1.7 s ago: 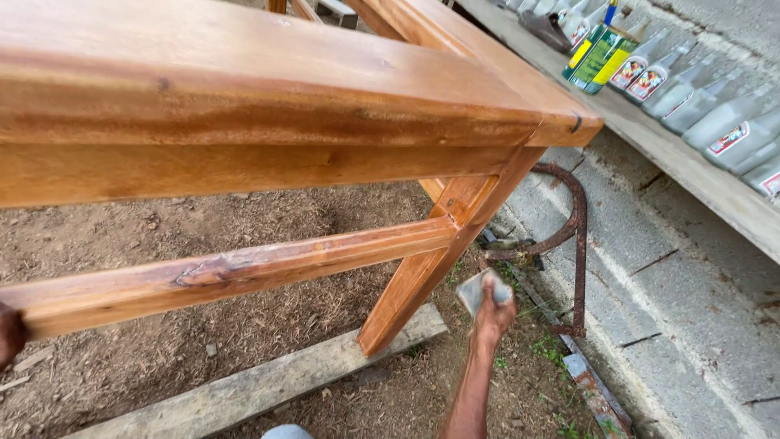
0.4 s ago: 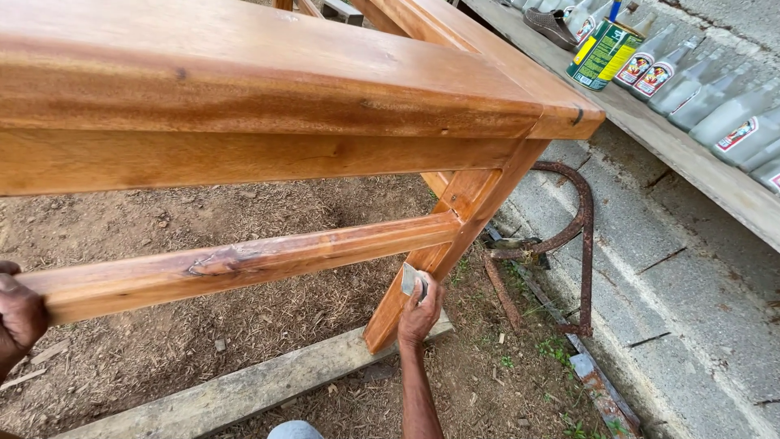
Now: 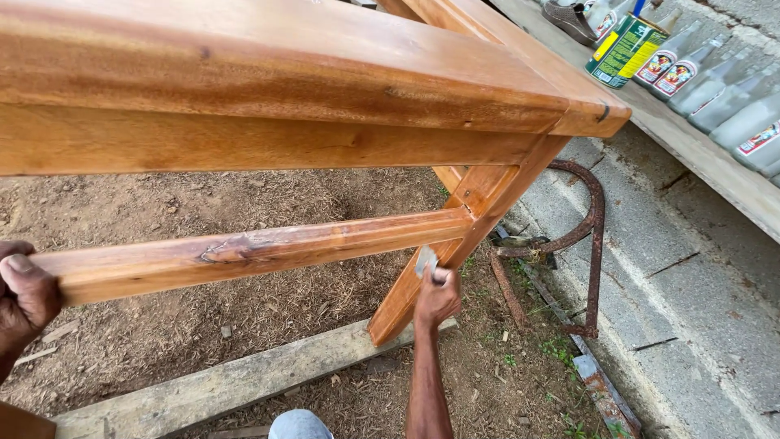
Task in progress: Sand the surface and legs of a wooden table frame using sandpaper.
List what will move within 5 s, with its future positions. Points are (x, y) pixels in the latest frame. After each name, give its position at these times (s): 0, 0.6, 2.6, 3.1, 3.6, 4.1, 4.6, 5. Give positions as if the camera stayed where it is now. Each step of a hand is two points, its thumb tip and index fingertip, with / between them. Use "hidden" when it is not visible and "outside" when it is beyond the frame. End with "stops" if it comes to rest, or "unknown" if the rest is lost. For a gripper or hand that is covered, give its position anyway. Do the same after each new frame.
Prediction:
folded gray sandpaper: (427, 262) (411, 293) (420, 282) (441, 264) (428, 283) (485, 265) (340, 253) (406, 257)
right hand: (431, 268)/(440, 274) (413, 296)/(424, 301) (425, 284)/(434, 298) (443, 266)/(453, 268) (435, 280)/(442, 283) (487, 271)/(487, 270) (354, 258)/(339, 240) (419, 264)/(404, 247)

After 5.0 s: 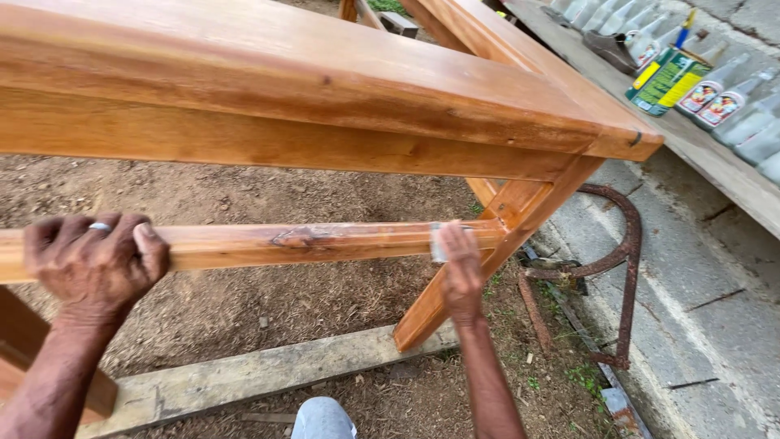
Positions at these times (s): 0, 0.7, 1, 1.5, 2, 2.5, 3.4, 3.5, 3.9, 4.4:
folded gray sandpaper: (442, 241) (282, 236) (300, 248) (343, 244) (65, 242) (156, 252) (277, 264) (223, 273) (65, 276) outside
left hand: (140, 230)/(126, 233) (169, 227)/(153, 210) (321, 278)/(295, 214) (331, 258)/(336, 223) (61, 265)/(39, 225) (290, 236)/(283, 224) (271, 264)/(280, 251) (221, 266)/(217, 256) (41, 271)/(19, 254) outside
right hand: (453, 250)/(442, 232) (301, 245)/(271, 228) (295, 271)/(291, 220) (397, 274)/(416, 224) (396, 276)/(418, 228) (394, 275)/(412, 227) (400, 273)/(417, 224) (401, 270)/(419, 223) (404, 268)/(423, 225) (412, 266)/(430, 222)

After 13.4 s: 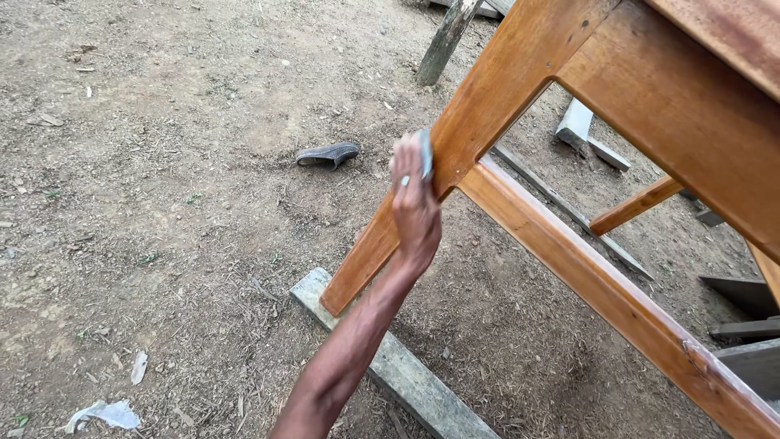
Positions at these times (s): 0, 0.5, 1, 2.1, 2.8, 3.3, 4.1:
folded gray sandpaper: (423, 155) (484, 87) hidden (416, 132) (412, 141) (408, 135) hidden
left hand: (417, 173)/(409, 141) (473, 117)/(467, 78) (342, 274)/(346, 262) (412, 130)/(416, 154) (408, 141)/(404, 164) (405, 131)/(415, 137) (395, 142)/(395, 159)

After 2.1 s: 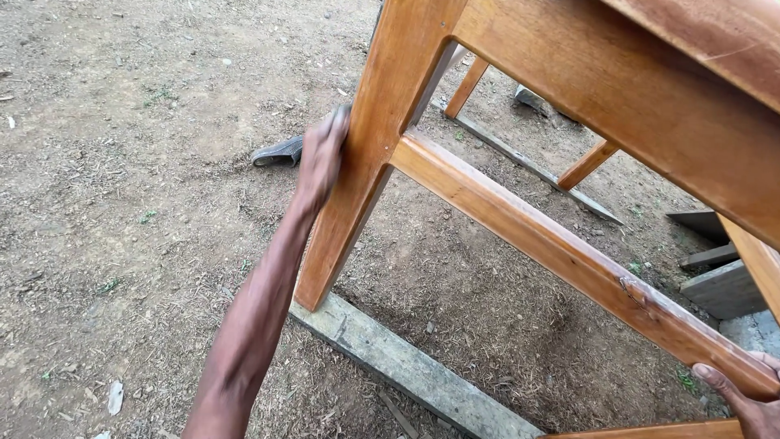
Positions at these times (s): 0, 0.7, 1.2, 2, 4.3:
left hand: (337, 113)/(348, 137) (342, 125)/(346, 149) (332, 116)/(349, 120) (328, 129)/(333, 146) (302, 277)/(306, 288)
right hand: (695, 369)/(724, 366) (694, 374)/(749, 370) (688, 378)/(748, 373) (678, 370)/(742, 365) (720, 377)/(727, 371)

